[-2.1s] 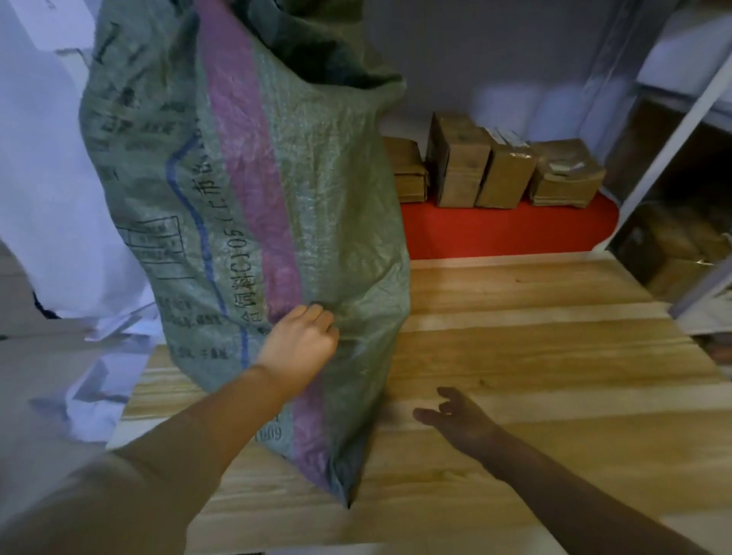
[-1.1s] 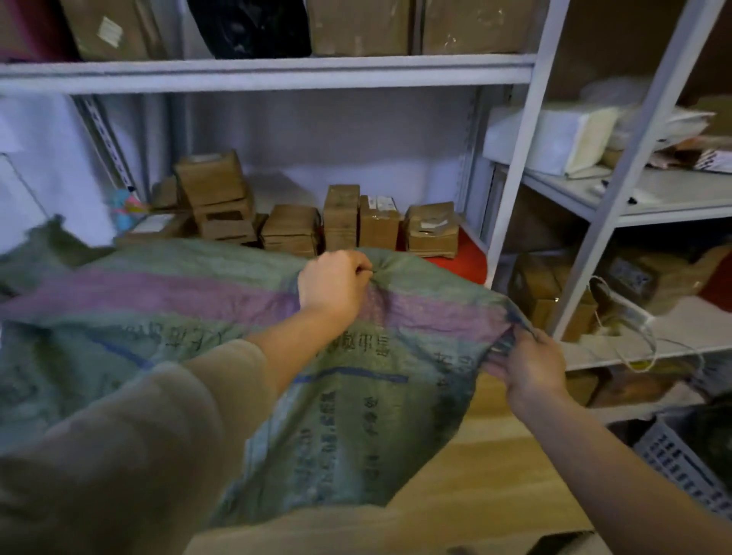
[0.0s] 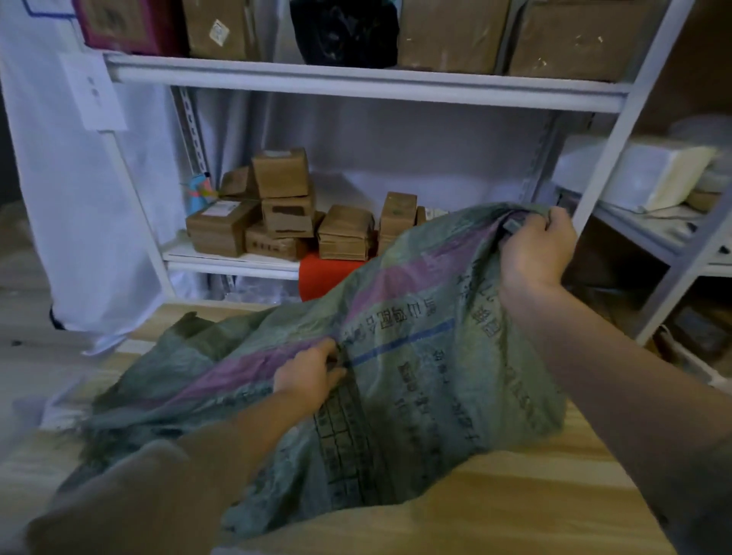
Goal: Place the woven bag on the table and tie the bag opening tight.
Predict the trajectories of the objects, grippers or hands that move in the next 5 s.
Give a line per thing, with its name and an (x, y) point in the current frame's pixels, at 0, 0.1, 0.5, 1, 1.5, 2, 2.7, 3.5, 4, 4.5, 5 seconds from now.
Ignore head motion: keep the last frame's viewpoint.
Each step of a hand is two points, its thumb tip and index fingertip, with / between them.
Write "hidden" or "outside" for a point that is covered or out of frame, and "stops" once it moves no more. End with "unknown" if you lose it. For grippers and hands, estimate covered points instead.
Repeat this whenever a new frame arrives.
green woven sack with purple stripe: (355, 383) (368, 365) (421, 332) (416, 336) (398, 330) (361, 301) (326, 297) (354, 269) (384, 200) (386, 197) (366, 193)
left hand: (341, 369)/(337, 359) (363, 336)/(363, 333) (393, 271)/(352, 238) (381, 216)/(386, 199) (317, 185)/(309, 187) (287, 147)/(281, 147) (276, 140)/(279, 145) (300, 97)/(304, 106) outside outside outside
right hand: (531, 226)/(531, 228) (539, 194)/(538, 193) (478, 156)/(467, 169) (374, 218)/(367, 217) (503, 252)/(523, 213) (454, 125)/(455, 137) (391, 168)/(412, 138) (454, 135)/(454, 149) (490, 18)/(484, 30) outside/(483, 4) (461, 5)/(447, 22)

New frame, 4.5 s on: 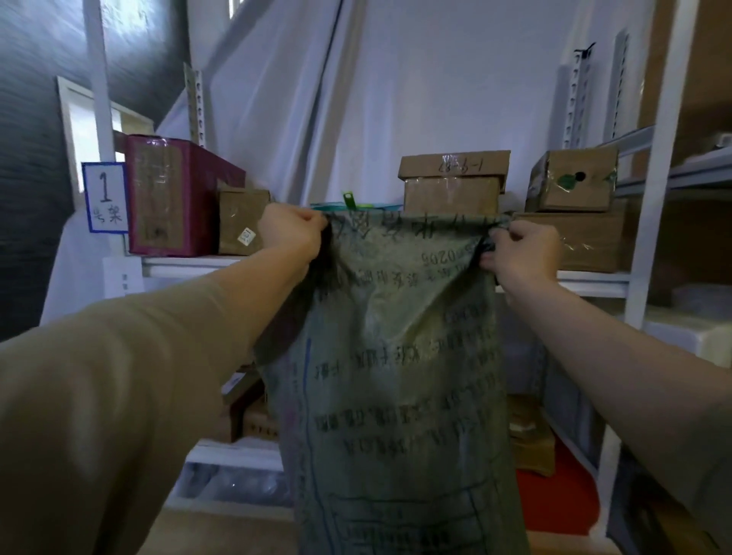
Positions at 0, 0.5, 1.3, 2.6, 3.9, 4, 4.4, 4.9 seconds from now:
green woven sack with purple stripe: (400, 395) (374, 390) (325, 466) (358, 495) (371, 496) (379, 467) (373, 459) (369, 469)
left hand: (319, 219)/(319, 219) (300, 230)/(298, 233) (330, 300)/(324, 310) (307, 382)/(308, 292) (305, 328)/(311, 322) (303, 306)/(312, 300) (354, 339)/(350, 301) (367, 322)/(368, 316)
right hand: (492, 234)/(482, 241) (461, 238)/(450, 251) (373, 326)/(389, 340) (354, 330)/(360, 313) (430, 333)/(433, 350) (427, 309)/(427, 321) (454, 313)/(448, 326) (426, 313)/(419, 326)

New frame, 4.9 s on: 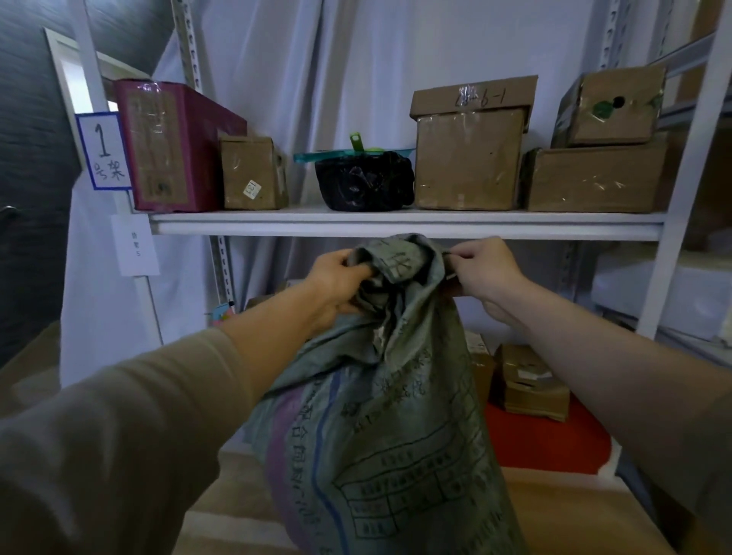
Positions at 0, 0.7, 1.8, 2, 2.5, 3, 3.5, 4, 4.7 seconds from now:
green woven sack with purple stripe: (383, 412) (388, 370) (407, 444) (426, 464) (423, 486) (387, 472) (384, 466) (385, 462) (401, 452)
left hand: (378, 269)/(379, 264) (355, 211)/(364, 206) (376, 300)/(372, 293) (451, 392)/(410, 340) (451, 424)/(409, 370) (309, 418)/(286, 359) (297, 413)/(304, 411) (289, 419)/(268, 414) (294, 316)/(300, 321)
right hand: (440, 259)/(433, 272) (444, 196)/(430, 201) (464, 320)/(462, 331) (461, 325)/(459, 331) (412, 346)/(441, 343) (428, 335)/(431, 328) (430, 343)/(429, 333) (443, 348)/(439, 350) (445, 315)/(457, 330)

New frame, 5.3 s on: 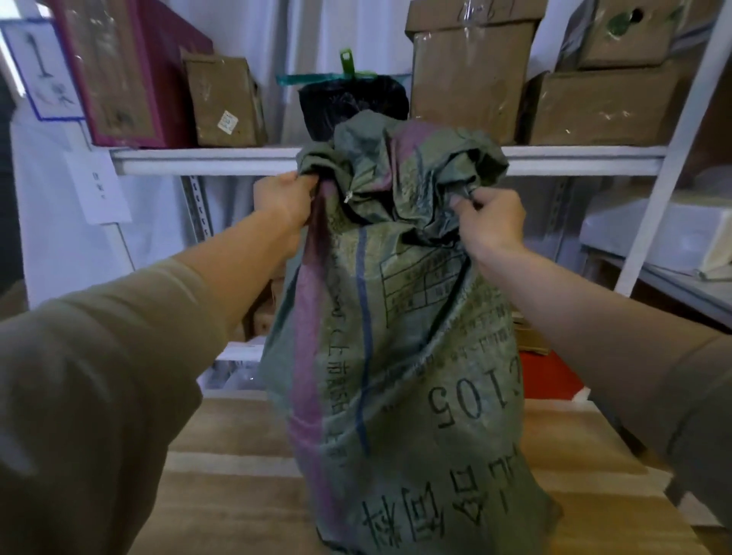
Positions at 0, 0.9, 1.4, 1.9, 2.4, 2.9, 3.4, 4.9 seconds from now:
green woven sack with purple stripe: (400, 343) (386, 333) (393, 313) (388, 334) (387, 338) (400, 321) (395, 274) (356, 302)
left hand: (315, 183)/(323, 188) (299, 189)/(301, 190) (263, 163)/(278, 166) (300, 198)/(299, 205) (365, 194)/(368, 206) (327, 246)/(303, 221) (305, 157)/(314, 148) (343, 181)/(350, 184)
right hand: (457, 197)/(465, 214) (450, 182)/(465, 200) (456, 158)/(468, 185) (448, 191)/(462, 211) (346, 210)/(382, 229) (409, 185)/(414, 185) (433, 132)/(436, 137) (418, 192)/(406, 202)

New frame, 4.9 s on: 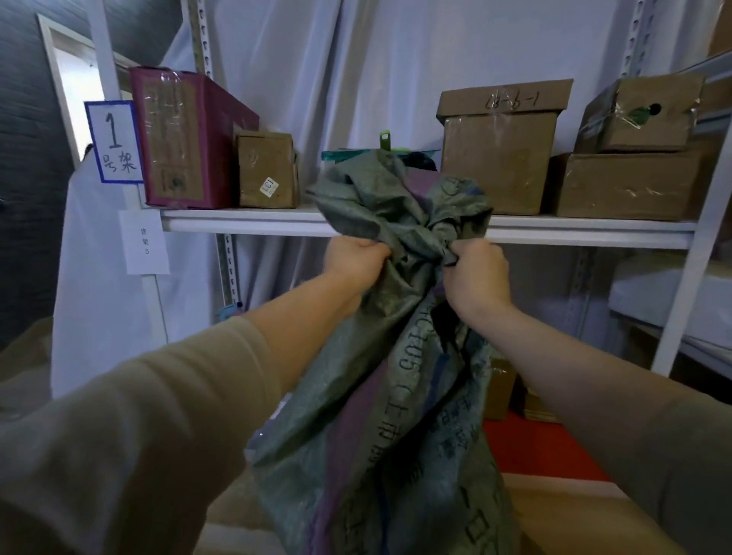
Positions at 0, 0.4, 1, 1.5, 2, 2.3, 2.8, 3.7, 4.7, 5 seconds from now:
green woven sack with purple stripe: (395, 372) (390, 404) (395, 429) (403, 460) (402, 472) (403, 473) (401, 467) (390, 447) (302, 391) (285, 413)
left hand: (386, 251)/(392, 254) (400, 259)/(419, 270) (341, 400)/(336, 391) (359, 366)/(351, 366) (368, 372)/(404, 314) (350, 365)/(358, 355) (350, 335)/(344, 320) (378, 356)/(352, 360) (243, 276)/(233, 303) (254, 323)/(244, 348)
right hand: (458, 264)/(446, 273) (404, 282)/(424, 288) (460, 300)/(451, 287) (442, 331)/(415, 318) (426, 357)/(401, 348) (427, 358)/(424, 314) (447, 381)/(462, 379) (409, 323)/(421, 321) (320, 304)/(324, 309) (328, 346)/(330, 348)

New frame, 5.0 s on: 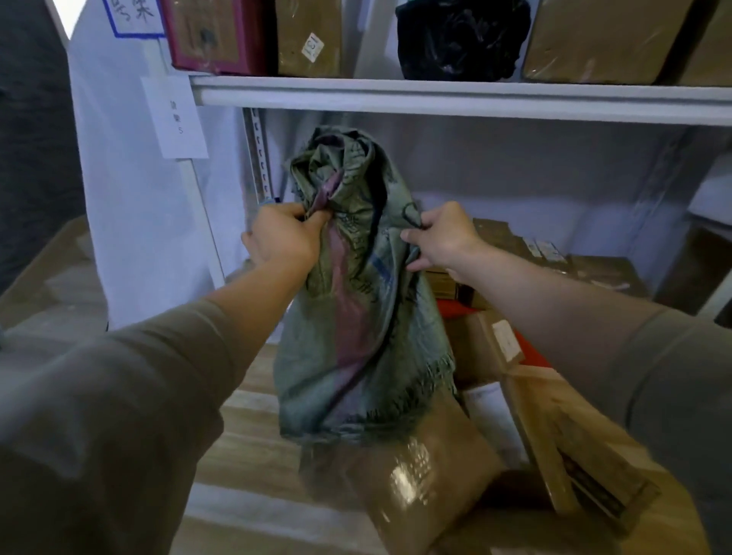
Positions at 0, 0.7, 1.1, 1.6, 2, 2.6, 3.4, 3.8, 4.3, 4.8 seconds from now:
green woven sack with purple stripe: (360, 298) (398, 269) (448, 263) (501, 259) (519, 235) (545, 193) (596, 218) (643, 206) outside outside
left hand: (327, 202)/(317, 230) (383, 181)/(351, 210) (425, 181)/(394, 203) (475, 169)/(448, 191) (497, 152)/(472, 173) (508, 81)/(491, 103) (571, 146)/(568, 153) (635, 156)/(633, 170) (731, 260)/outside outside
right hand: (403, 233)/(403, 236) (493, 186)/(488, 196) (556, 165)/(555, 162) (625, 152)/(609, 159) (655, 132)/(638, 142) (666, 91)/(647, 140) (656, 144)/(629, 195) outside outside outside

